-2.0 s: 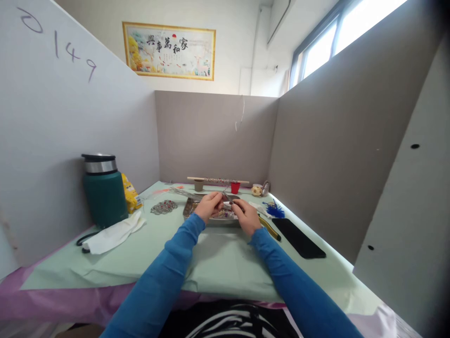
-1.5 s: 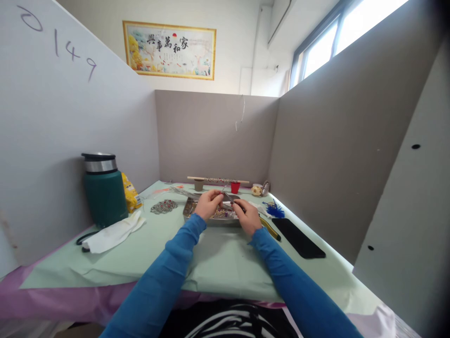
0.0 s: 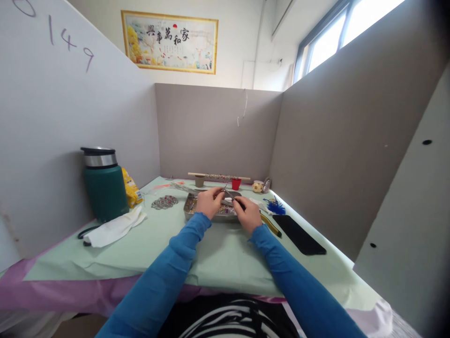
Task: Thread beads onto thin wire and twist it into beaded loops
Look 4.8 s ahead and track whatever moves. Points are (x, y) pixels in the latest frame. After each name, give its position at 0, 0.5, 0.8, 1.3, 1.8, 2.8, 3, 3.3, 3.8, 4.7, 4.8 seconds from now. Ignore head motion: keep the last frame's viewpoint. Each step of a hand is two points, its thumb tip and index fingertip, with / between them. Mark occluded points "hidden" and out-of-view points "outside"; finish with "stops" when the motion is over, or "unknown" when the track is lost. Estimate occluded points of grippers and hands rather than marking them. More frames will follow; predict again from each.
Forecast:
left hand: (224, 193)/(225, 190) (225, 190)/(225, 197) (224, 189)/(224, 193) (224, 190)/(222, 189) (223, 190)/(223, 192) (223, 190)/(225, 197) (223, 190)/(222, 200) (223, 190)/(224, 201) (224, 190)/(227, 198) stops

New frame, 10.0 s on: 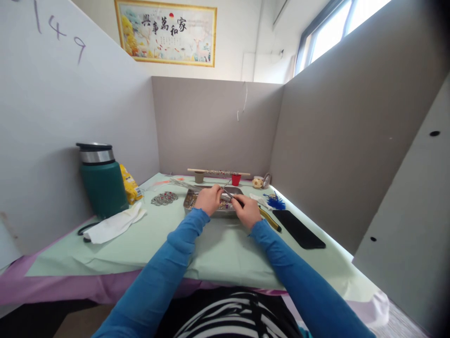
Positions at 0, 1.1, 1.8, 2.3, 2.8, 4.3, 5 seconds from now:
right hand: (233, 200)/(229, 198) (235, 197)/(232, 196) (234, 198)/(230, 198) (239, 197)/(236, 205) (237, 196)/(234, 203) (235, 196)/(230, 203) (236, 196)/(231, 201)

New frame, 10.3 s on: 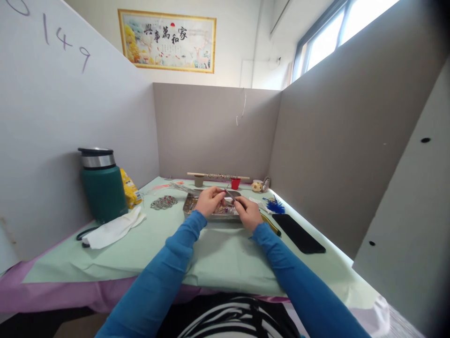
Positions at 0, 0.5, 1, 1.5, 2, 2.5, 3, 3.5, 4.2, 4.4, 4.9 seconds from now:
left hand: (227, 193)/(224, 195) (224, 189)/(223, 193) (224, 190)/(223, 196) (218, 184)/(223, 192) (223, 189)/(225, 197) (224, 190)/(228, 195) (224, 197)/(226, 203) (220, 188)/(223, 193) (227, 195)/(230, 189) (226, 195)/(229, 189) (224, 192)/(226, 194)

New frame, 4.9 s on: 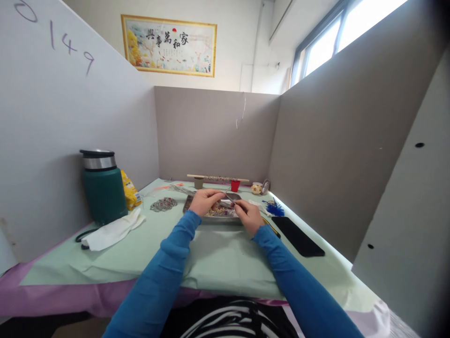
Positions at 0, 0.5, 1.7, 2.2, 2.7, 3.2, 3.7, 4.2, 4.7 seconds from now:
black-handled pliers: (233, 201) (234, 203) (229, 210) (232, 211) (232, 209) (233, 203) (234, 200) (233, 201) (230, 207)
thin beaded wire piece: (224, 193) (216, 188) (220, 193) (221, 194) (219, 193) (219, 190) (222, 191) (223, 194) (222, 200)
left hand: (224, 195)/(226, 196) (214, 185)/(218, 185) (221, 190)/(223, 188) (222, 191)/(225, 189) (218, 187)/(217, 189) (217, 187)/(216, 189) (222, 189)/(222, 192) (223, 193)/(223, 197) (224, 198)/(221, 203)
right hand: (236, 206)/(231, 206) (238, 202)/(229, 207) (233, 208)/(226, 216) (235, 209)/(229, 218) (237, 206)/(228, 213) (236, 203)/(229, 207) (236, 202)/(231, 206) stops

